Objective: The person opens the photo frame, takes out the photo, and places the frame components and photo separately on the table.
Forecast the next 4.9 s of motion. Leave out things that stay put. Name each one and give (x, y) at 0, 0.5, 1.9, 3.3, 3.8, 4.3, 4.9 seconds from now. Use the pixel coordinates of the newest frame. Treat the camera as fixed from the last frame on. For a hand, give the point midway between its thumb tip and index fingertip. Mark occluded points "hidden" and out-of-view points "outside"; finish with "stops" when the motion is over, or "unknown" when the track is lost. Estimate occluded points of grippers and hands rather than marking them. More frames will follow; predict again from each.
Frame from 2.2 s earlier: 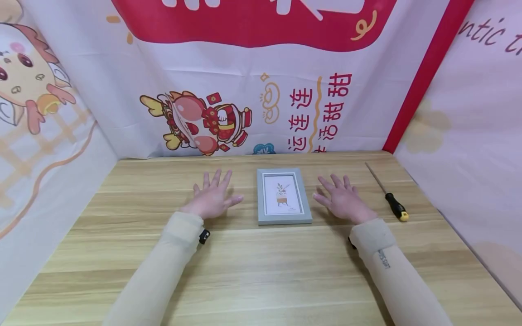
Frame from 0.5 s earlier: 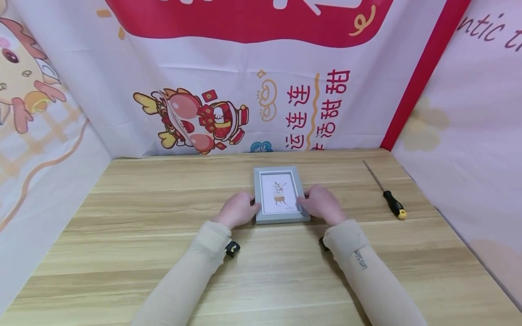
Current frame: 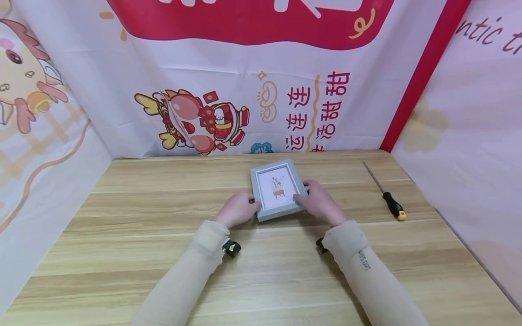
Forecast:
gray photo frame: (279, 189) (290, 174) (292, 181) (281, 207) stops
left hand: (255, 208) (256, 190) (196, 180) (191, 180) stops
right hand: (294, 188) (306, 164) (281, 191) (251, 229) stops

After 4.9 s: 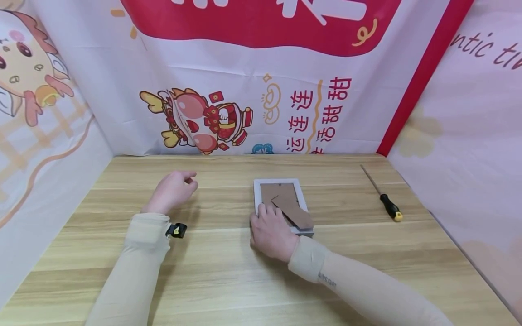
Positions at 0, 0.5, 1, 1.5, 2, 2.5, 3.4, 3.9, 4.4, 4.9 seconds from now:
screwdriver with black and yellow handle: (383, 197) (383, 197) (383, 197) (383, 197) (383, 197) (385, 193) (384, 176) (353, 179) (319, 196) (311, 192)
left hand: (193, 177) (205, 184) (228, 195) (249, 202) (263, 203) (263, 205) (263, 209) (261, 216) stops
right hand: (254, 226) (250, 214) (263, 203) (341, 185) (376, 187) (382, 196) (378, 180) (347, 182) (318, 198) (310, 194)

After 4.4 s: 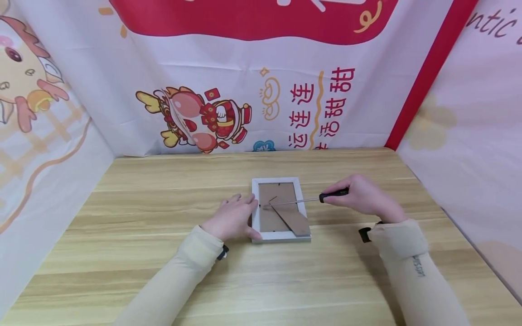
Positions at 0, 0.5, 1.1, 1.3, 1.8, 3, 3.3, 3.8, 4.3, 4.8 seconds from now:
screwdriver with black and yellow handle: (316, 198) (308, 194) (306, 194) (303, 194) (288, 182) (249, 181) (259, 177) (253, 177) stops
right hand: (319, 198) (310, 194) (306, 193) (302, 192) (286, 180) (239, 169) (254, 166) (246, 164) (240, 162) (241, 162)

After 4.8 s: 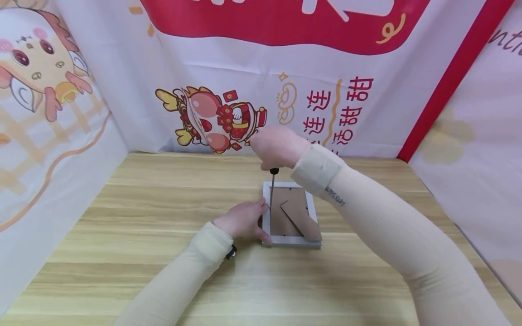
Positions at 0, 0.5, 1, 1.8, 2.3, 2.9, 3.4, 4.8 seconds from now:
screwdriver with black and yellow handle: (274, 176) (276, 177) (275, 178) (288, 183) (319, 168) (347, 178) (372, 188) (370, 211)
right hand: (258, 163) (260, 165) (260, 166) (290, 181) (318, 173) (343, 187) (362, 191) (363, 215)

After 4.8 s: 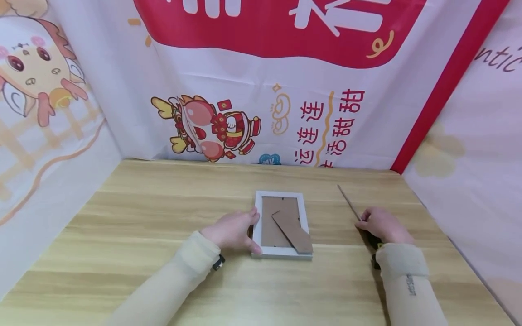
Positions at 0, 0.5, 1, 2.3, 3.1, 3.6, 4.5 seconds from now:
right hand: (355, 225) (355, 221) (320, 200) (298, 211) (306, 222) (307, 250) (308, 244)

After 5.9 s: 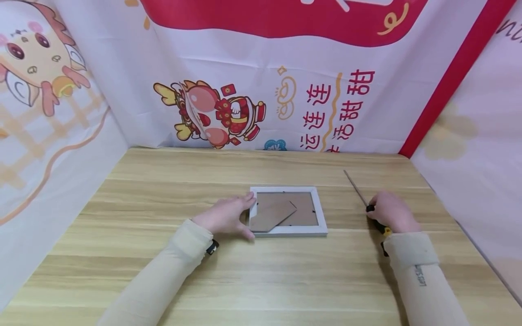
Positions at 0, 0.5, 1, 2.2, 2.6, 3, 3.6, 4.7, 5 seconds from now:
screwdriver with black and yellow handle: (369, 207) (381, 187) (344, 181) (307, 202) (307, 202) (309, 201) (306, 202) (271, 177) (263, 176)
right hand: (365, 212) (374, 190) (345, 184) (312, 203) (312, 204) (314, 203) (310, 201) (271, 174) (259, 172)

